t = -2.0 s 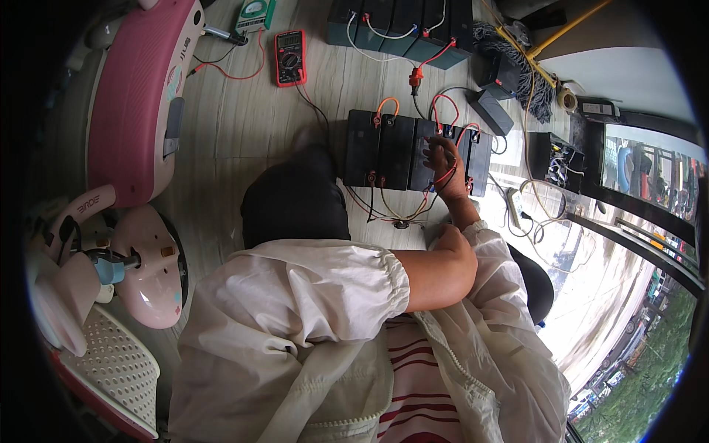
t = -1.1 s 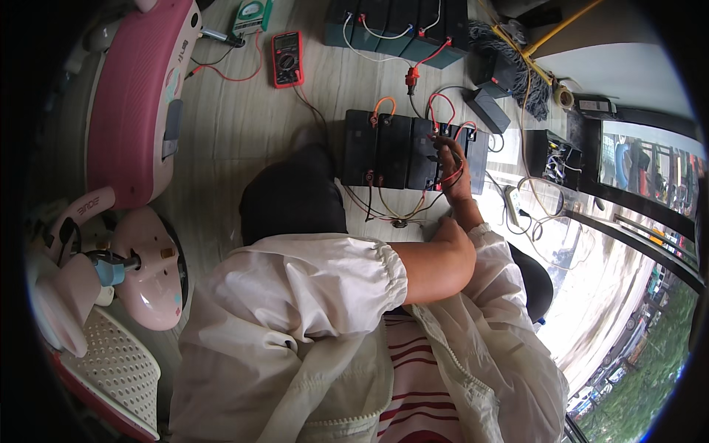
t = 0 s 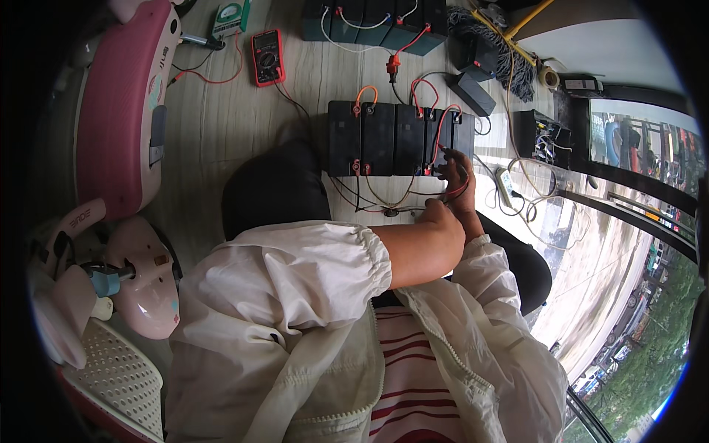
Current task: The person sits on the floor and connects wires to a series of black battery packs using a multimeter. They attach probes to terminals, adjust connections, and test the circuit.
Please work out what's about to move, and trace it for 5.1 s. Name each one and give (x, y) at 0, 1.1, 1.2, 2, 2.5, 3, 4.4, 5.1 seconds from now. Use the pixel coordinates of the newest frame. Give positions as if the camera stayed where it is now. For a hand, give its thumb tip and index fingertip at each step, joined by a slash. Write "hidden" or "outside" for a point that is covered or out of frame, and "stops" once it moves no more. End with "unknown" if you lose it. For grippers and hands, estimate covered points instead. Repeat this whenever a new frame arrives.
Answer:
red and black multimeter probes: (450, 169) (455, 159) (450, 165) (448, 166) (443, 144) (442, 143) (445, 147) (440, 157)
right hand: (452, 159)/(447, 151) (457, 151)/(453, 142) (451, 155)/(447, 147) (446, 159)/(442, 149) (443, 139)/(442, 126) (442, 136)/(440, 125) (446, 140)/(443, 128) (443, 152)/(441, 138)

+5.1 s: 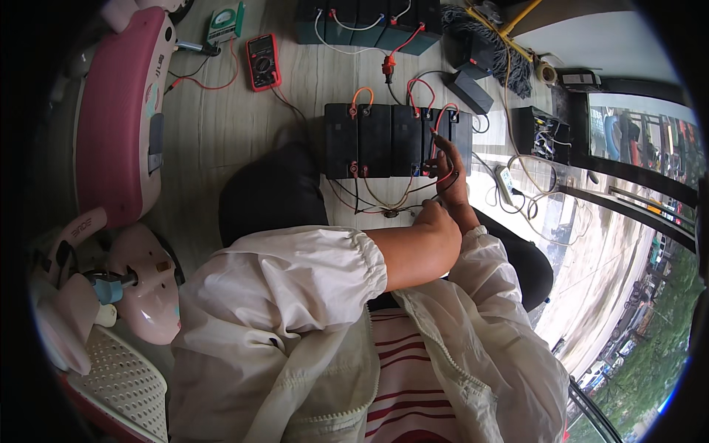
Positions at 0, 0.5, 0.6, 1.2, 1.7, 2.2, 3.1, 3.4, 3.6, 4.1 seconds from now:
red and black multimeter probes: (438, 156) (435, 156) (436, 156) (430, 145) (428, 143) (429, 145) (428, 143) (428, 144) (426, 143) (401, 151)
left hand: (416, 257)/(428, 239) (426, 254)/(429, 237) (427, 253)/(429, 236) (420, 256)/(427, 240) (413, 258)/(425, 242) (410, 257)/(426, 242) (408, 258)/(426, 241) (410, 258)/(425, 241) (409, 257)/(424, 240) (408, 269)/(418, 254)
right hand: (441, 151)/(438, 137) (436, 150)/(433, 136) (436, 151)/(433, 137) (430, 138)/(427, 124) (425, 135)/(422, 122) (431, 134)/(428, 123) (431, 135)/(429, 124) (430, 134)/(428, 124) (428, 134)/(426, 123) (402, 146)/(398, 131)

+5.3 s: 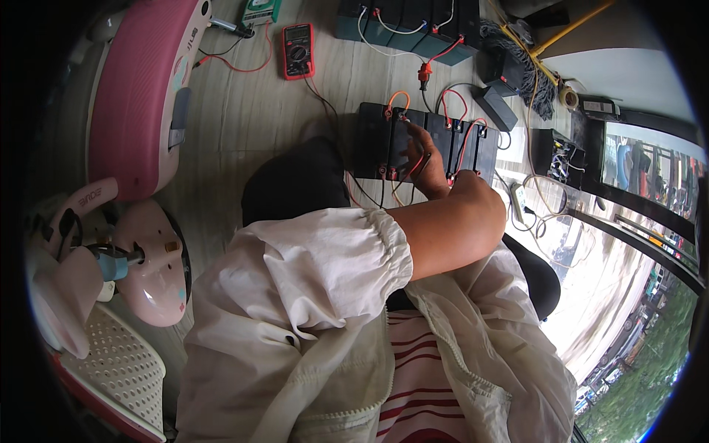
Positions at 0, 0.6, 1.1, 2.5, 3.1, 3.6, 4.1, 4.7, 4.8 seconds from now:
red and black multimeter probes: (410, 147) (410, 146) (409, 146) (398, 157) (397, 155) (396, 147) (394, 147) stops
left hand: (467, 229)/(471, 214) (467, 231)/(470, 218) (467, 230)/(469, 217) (412, 289)/(424, 262) (418, 288)/(430, 261) (418, 289)/(431, 259) (420, 286)/(429, 256) (416, 269)/(416, 258) (416, 270)/(416, 260)
right hand: (409, 143)/(409, 128) (410, 143)/(408, 127) (406, 147)/(410, 128) (401, 159)/(398, 140) (398, 157)/(397, 139) (397, 144)/(396, 126) (396, 142)/(395, 125) (385, 145)/(387, 123) (389, 143)/(391, 123)

